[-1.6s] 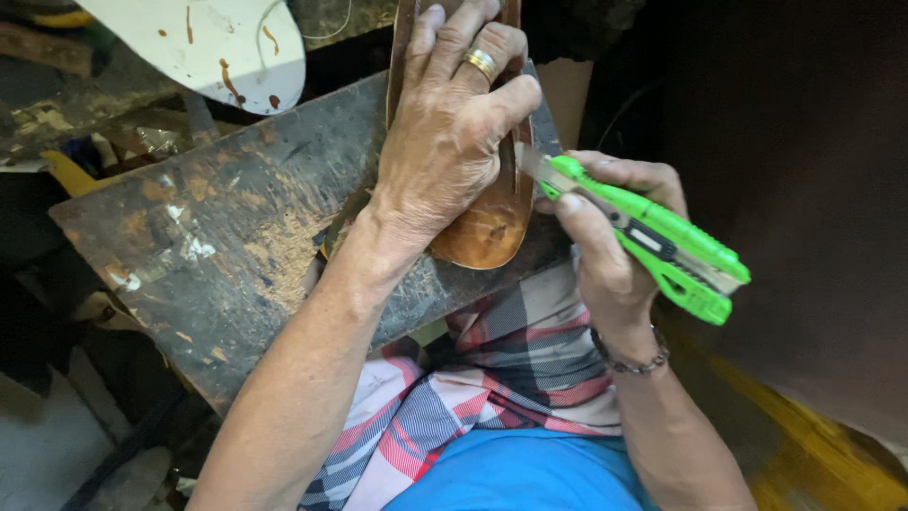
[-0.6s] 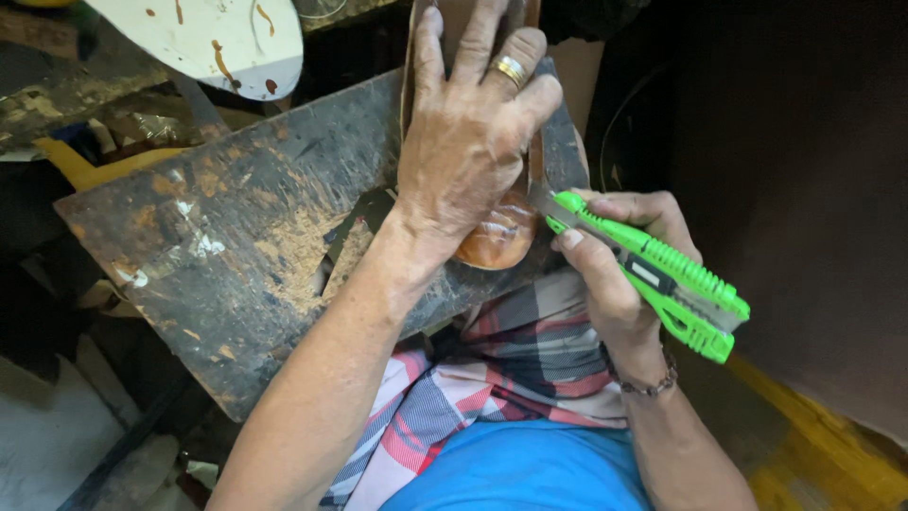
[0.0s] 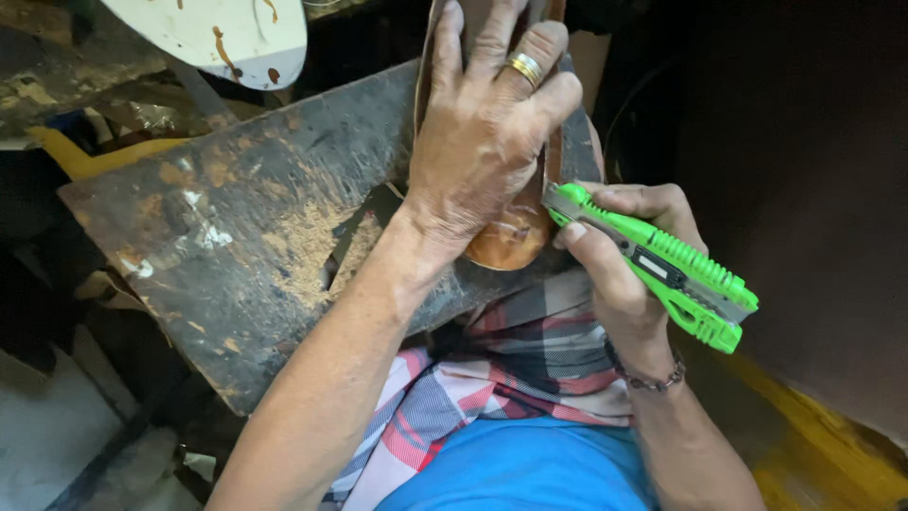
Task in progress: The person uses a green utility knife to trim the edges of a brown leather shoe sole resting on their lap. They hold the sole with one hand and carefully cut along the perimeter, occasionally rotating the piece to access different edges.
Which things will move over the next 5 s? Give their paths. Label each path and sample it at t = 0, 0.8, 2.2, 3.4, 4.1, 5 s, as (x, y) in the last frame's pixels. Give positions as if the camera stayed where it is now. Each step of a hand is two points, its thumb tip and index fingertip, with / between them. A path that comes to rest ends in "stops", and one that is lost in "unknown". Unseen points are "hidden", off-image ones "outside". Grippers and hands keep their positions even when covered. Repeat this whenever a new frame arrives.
green utility knife: (650, 264) (694, 204) (701, 205) (732, 287) (716, 180) (601, 191)
brown leather shoe sole: (497, 128) (497, 121) (504, 119) (499, 146) (476, 347) (517, 286)
left hand: (568, 94)/(563, 90) (416, 51)/outside (467, 225)/(485, 195) (434, 262)/(441, 226) (389, 289)/(443, 238) (447, 319)/(451, 289)
right hand: (572, 222)/(606, 203) (623, 200)/(634, 177) (631, 198)/(640, 169) (653, 255)/(677, 229) (582, 243)/(566, 186) (546, 231)/(567, 217)

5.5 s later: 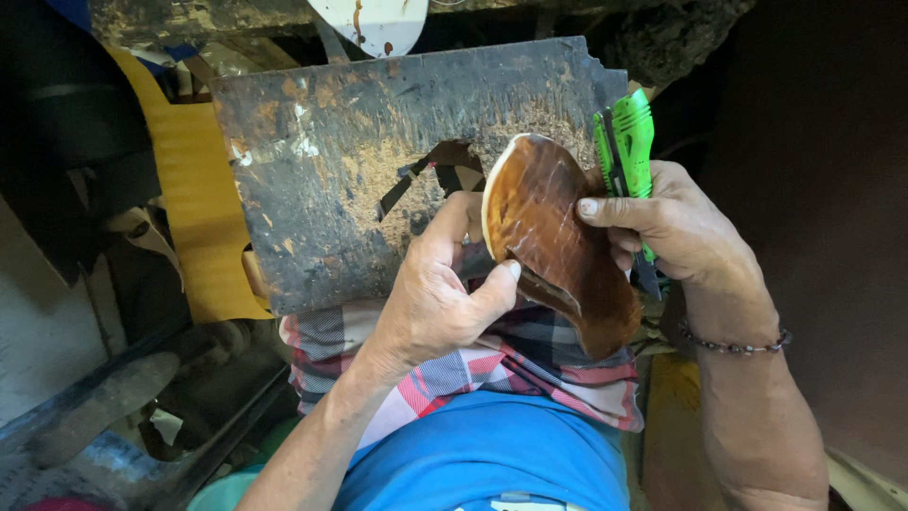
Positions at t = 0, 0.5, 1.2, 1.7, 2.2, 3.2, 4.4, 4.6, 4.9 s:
green utility knife: (627, 173) (646, 185) (645, 190) (675, 182) (686, 185) (664, 156) (686, 172) (685, 171) (682, 163)
brown leather shoe sole: (560, 244) (533, 241) (533, 253) (537, 261) (542, 264) (536, 266) stops
left hand: (511, 261)/(507, 226) (464, 228)/(472, 188) (465, 220)/(487, 193) (474, 227)/(495, 203) (491, 224)/(508, 196) (501, 219)/(523, 188) (451, 229)/(461, 169) (479, 261)/(499, 216) (494, 281)/(506, 236)
right hand: (580, 210)/(597, 212) (597, 235)/(640, 247) (587, 240)/(587, 216) (591, 218)/(600, 181) (600, 218)/(610, 184) (582, 195)/(603, 175) (627, 179)/(640, 152) (629, 178)/(638, 147) (619, 179)/(632, 142)

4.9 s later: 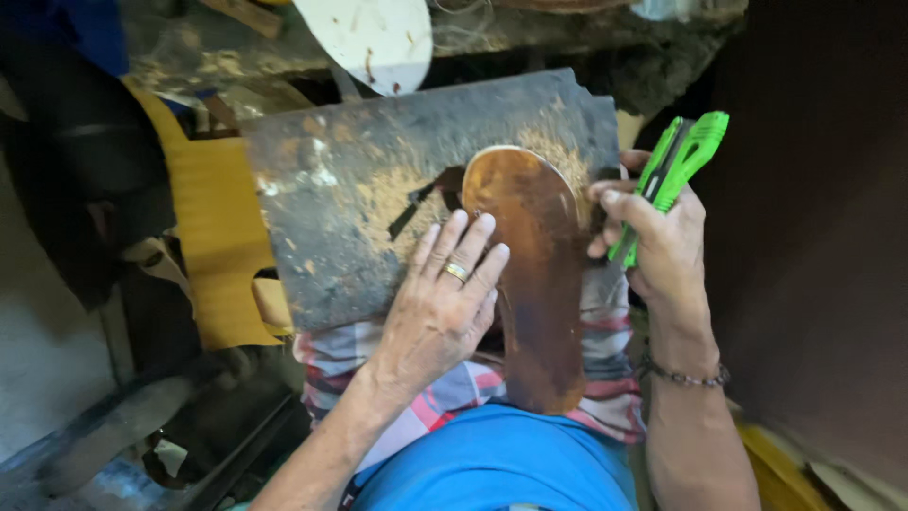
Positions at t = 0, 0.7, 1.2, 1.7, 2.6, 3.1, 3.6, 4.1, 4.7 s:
green utility knife: (664, 177) (659, 235) (651, 311) (648, 315) (676, 181) (616, 257) (760, 312) (717, 380) (694, 390)
brown leather shoe sole: (532, 275) (532, 275) (540, 272) (540, 289) (448, 256) (464, 247) (499, 227) (508, 224) (524, 218)
left hand: (496, 291)/(506, 249) (497, 379)/(522, 346) (536, 339)/(533, 321) (515, 325)/(536, 312) (457, 307)/(458, 307) (501, 299)/(501, 294) (537, 293)/(538, 283) (548, 291)/(539, 277) (546, 292)/(535, 282)
right hand: (608, 194)/(619, 160) (605, 257)/(626, 223) (603, 334)/(617, 307) (600, 342)/(606, 296) (619, 212)/(604, 198) (618, 239)/(576, 261) (720, 292)/(691, 282) (628, 341)/(661, 331) (604, 335)/(629, 337)

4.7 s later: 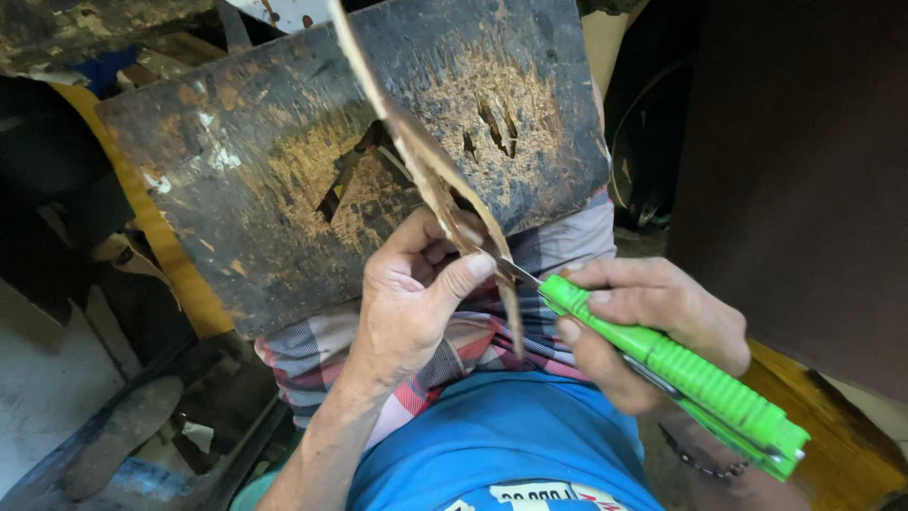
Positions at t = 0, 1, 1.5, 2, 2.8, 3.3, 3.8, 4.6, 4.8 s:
green utility knife: (667, 369) (656, 388) (641, 391) (615, 376) (786, 380) (678, 261) (785, 159) outside outside
brown leather shoe sole: (443, 177) (461, 167) (463, 167) (466, 165) (450, 185) (382, 192) (481, 279) (534, 176) (522, 194)
left hand: (489, 261)/(476, 251) (502, 265)/(490, 248) (503, 260)/(495, 237) (504, 263)/(491, 242) (494, 258)/(481, 221) (495, 273)/(486, 212) (486, 387)/(481, 317) (496, 331)/(515, 331) (501, 129)/(448, 21)
right hand: (558, 309)/(587, 310) (556, 313)/(598, 317) (547, 333)/(584, 320) (539, 320)/(571, 318) (703, 332)/(733, 328) (636, 258)/(608, 246) (714, 174)/(712, 152) (646, 32)/(661, 22) (611, 55)/(627, 33)

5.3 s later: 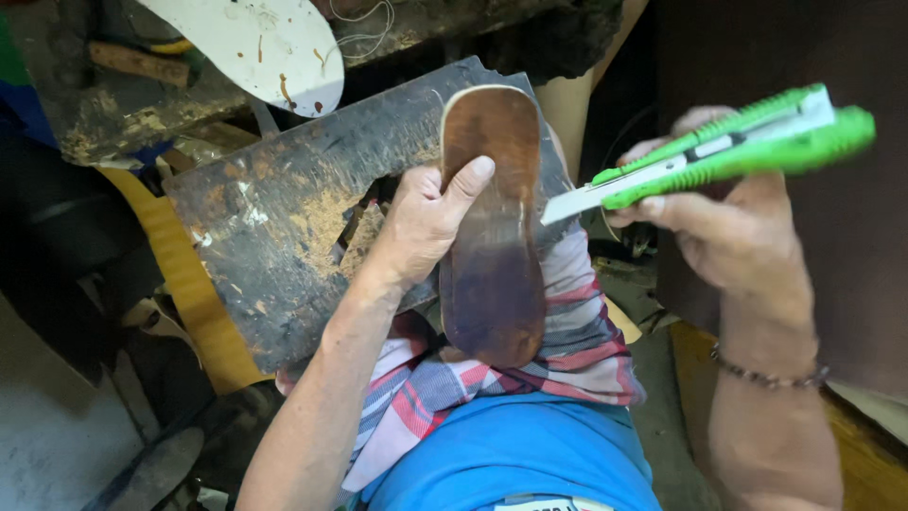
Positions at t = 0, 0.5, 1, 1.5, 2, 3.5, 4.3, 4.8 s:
green utility knife: (717, 149) (693, 222) (674, 221) (652, 233) (636, 208) (636, 219) (647, 195) (655, 202)
brown leather shoe sole: (492, 227) (489, 228) (490, 229) (493, 227) (497, 227) (498, 225) (513, 218) (510, 223)
left hand: (489, 166)/(486, 200) (485, 175)/(450, 215) (486, 175)/(493, 180) (488, 176)/(487, 173) (492, 178)/(490, 178) (484, 174)/(485, 178) (471, 180)/(453, 223) (472, 211)/(487, 191)
right hand: (649, 215)/(666, 137) (628, 221)/(663, 204) (615, 223)/(632, 202) (600, 224)/(624, 202) (577, 208)/(600, 189) (583, 206)/(607, 189) (596, 191)/(613, 171) (604, 204)/(627, 182)

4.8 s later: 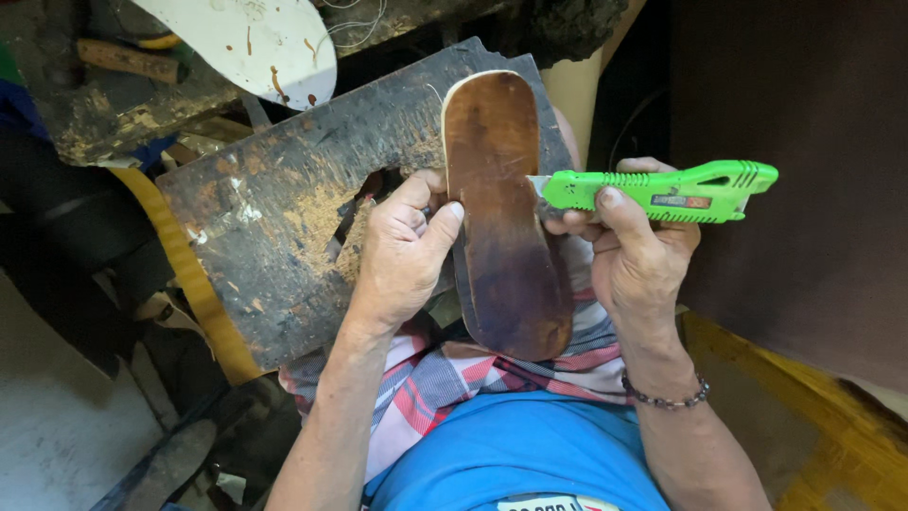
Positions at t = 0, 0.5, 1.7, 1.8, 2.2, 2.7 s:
green utility knife: (655, 192) (663, 216) (632, 224) (633, 216) (642, 225) (646, 246)
left hand: (464, 205)/(479, 184) (485, 212)/(488, 188) (475, 200)/(469, 168) (476, 203)/(467, 176) (476, 201)/(477, 179) (482, 203)/(485, 220)
right hand: (603, 195)/(626, 170) (607, 207)/(636, 183) (567, 204)/(601, 193) (561, 204)/(593, 186) (567, 212)/(602, 195) (566, 229)/(607, 209)

